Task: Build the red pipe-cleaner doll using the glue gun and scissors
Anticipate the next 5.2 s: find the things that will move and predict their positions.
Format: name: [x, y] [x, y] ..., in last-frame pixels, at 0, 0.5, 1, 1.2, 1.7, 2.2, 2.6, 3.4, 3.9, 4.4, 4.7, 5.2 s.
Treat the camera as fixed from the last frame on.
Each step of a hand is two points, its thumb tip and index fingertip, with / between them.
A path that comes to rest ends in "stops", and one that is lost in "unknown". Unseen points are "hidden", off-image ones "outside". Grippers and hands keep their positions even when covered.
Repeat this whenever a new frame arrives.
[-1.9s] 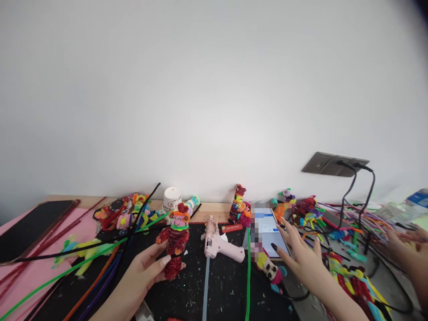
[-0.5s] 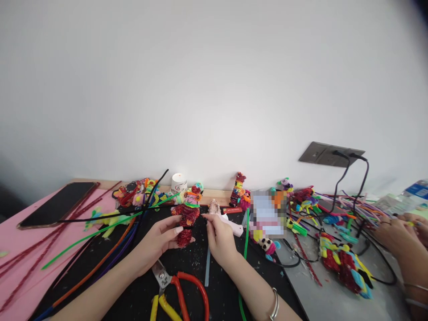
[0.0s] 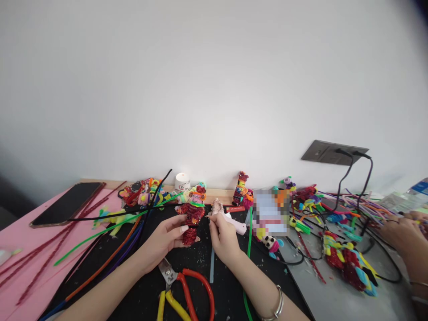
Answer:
right hand: [212, 222]/[206, 223] [212, 222]/[207, 222] [213, 222]/[208, 221] [210, 225]/[206, 224] [203, 232]/[201, 230] [203, 232]/[202, 231] stops

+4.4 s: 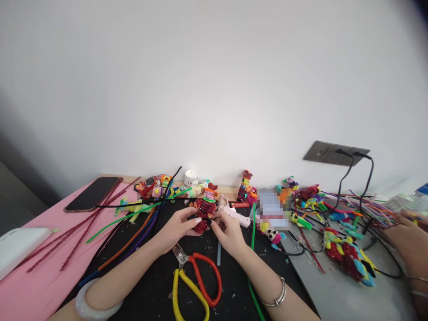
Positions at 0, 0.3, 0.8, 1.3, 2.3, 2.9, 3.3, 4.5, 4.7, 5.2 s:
red pipe-cleaner doll: [205, 210] [206, 210] [206, 209] [206, 210] [206, 210] [206, 209] [206, 209] [211, 217] [219, 233] [227, 253]
black pipe cleaner: [183, 199] [183, 199] [183, 199] [183, 199] [183, 199] [183, 198] [183, 199] [197, 199] [200, 195] [225, 205]
left hand: [203, 219]/[206, 211] [203, 219]/[207, 210] [203, 220]/[207, 212] [203, 220]/[206, 213] [203, 220]/[206, 212] [203, 218]/[206, 212] [203, 219]/[206, 212] [201, 226]/[205, 213] [204, 240]/[215, 226] [204, 259]/[223, 246]
right hand: [212, 222]/[211, 223] [212, 223]/[211, 222] [212, 223]/[211, 223] [213, 223]/[211, 223] [214, 221]/[212, 220] [220, 216]/[216, 216] [219, 217]/[216, 220] [225, 213]/[220, 207] [226, 209]/[219, 212] [216, 222]/[218, 227]

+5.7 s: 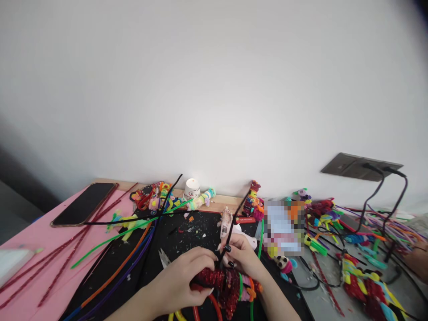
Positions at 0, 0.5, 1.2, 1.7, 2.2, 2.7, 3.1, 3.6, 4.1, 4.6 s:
red pipe-cleaner doll: [226, 284] [214, 266] [211, 258] [211, 255] [210, 252] [211, 249] [210, 247] [210, 245] [211, 246] [211, 234]
black pipe cleaner: [231, 226] [212, 226] [210, 223] [209, 221] [210, 203] [204, 200] [203, 202] [199, 200] [200, 202] [194, 189]
left hand: [201, 289]/[213, 277] [201, 271]/[206, 258] [201, 262]/[203, 252] [200, 260]/[202, 248] [201, 260]/[204, 247] [202, 249]/[201, 236] [200, 243]/[200, 230] [199, 238]/[202, 228] [201, 243]/[205, 234] [195, 234]/[198, 224]
right hand: [225, 246]/[219, 251] [274, 225]/[286, 215] [270, 221]/[283, 214] [264, 223]/[262, 217] [216, 265]/[215, 241] [219, 258]/[215, 240] [217, 256]/[214, 238] [217, 252]/[214, 236] [217, 253]/[213, 236] [244, 243]/[237, 221]

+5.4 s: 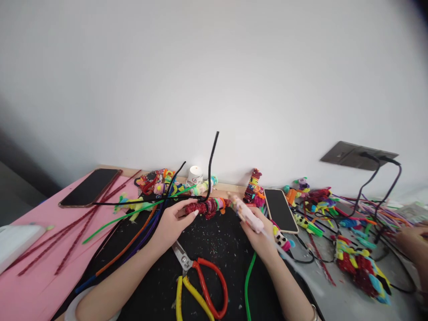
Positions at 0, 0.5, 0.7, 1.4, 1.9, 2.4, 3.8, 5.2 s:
red pipe-cleaner doll: [209, 207] [209, 213] [209, 214] [208, 215] [209, 216] [209, 214] [207, 211] [203, 201]
black pipe cleaner: [210, 169] [232, 181] [229, 177] [228, 177] [229, 177] [229, 178] [216, 172] [196, 166]
pink glue gun: [245, 214] [234, 225] [235, 225] [235, 223] [235, 222] [235, 223] [233, 226] [237, 222]
left hand: [200, 211]/[199, 201] [202, 219]/[206, 208] [203, 222]/[209, 209] [203, 224]/[209, 210] [203, 224]/[210, 210] [201, 222]/[207, 208] [202, 218]/[204, 206] [196, 208]/[194, 199]
right hand: [243, 220]/[242, 214] [230, 231]/[233, 235] [230, 231]/[233, 234] [230, 229]/[228, 229] [230, 229]/[227, 230] [231, 230]/[230, 232] [228, 233]/[227, 231] [232, 227]/[234, 227]

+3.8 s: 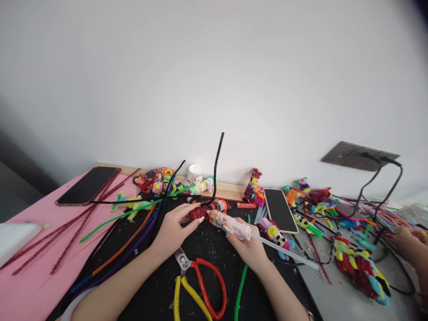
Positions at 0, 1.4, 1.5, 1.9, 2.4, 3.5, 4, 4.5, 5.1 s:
red pipe-cleaner doll: [206, 210] [203, 201] [199, 198] [202, 199] [216, 216] [212, 213] stops
black pipe cleaner: [215, 171] [195, 165] [186, 161] [192, 157] [277, 249] [257, 263] [257, 273] [250, 274] [245, 274]
pink glue gun: [232, 226] [236, 222] [242, 215] [232, 214] [239, 220] stops
left hand: [201, 218]/[203, 205] [195, 207]/[193, 198] [193, 204]/[190, 195] [193, 209]/[193, 198] [206, 234]/[215, 220] [203, 223]/[203, 213] [203, 222]/[197, 213] [203, 222]/[196, 214] [204, 220]/[196, 218]
right hand: [227, 233]/[226, 230] [232, 227]/[233, 227] [238, 221]/[237, 214] [242, 226]/[236, 208] [229, 233]/[230, 218] [225, 231]/[218, 231] [221, 234]/[218, 237] [219, 236]/[215, 239] [217, 236]/[211, 238]

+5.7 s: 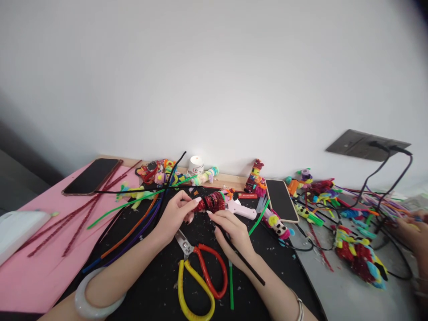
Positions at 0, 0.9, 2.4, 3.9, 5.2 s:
red pipe-cleaner doll: [213, 202] [215, 197] [213, 203] [212, 193] [203, 188]
black pipe cleaner: [239, 254] [245, 244] [245, 243] [226, 251] [181, 223]
pink glue gun: [239, 209] [239, 209] [239, 209] [239, 209] [229, 218]
left hand: [201, 198]/[191, 205] [204, 202]/[207, 209] [206, 205]/[208, 222] [204, 207]/[210, 204] [200, 199]/[204, 198]
right hand: [218, 228]/[207, 217] [224, 220]/[214, 217] [224, 220]/[216, 220] [215, 235]/[209, 241] [226, 221]/[224, 218]

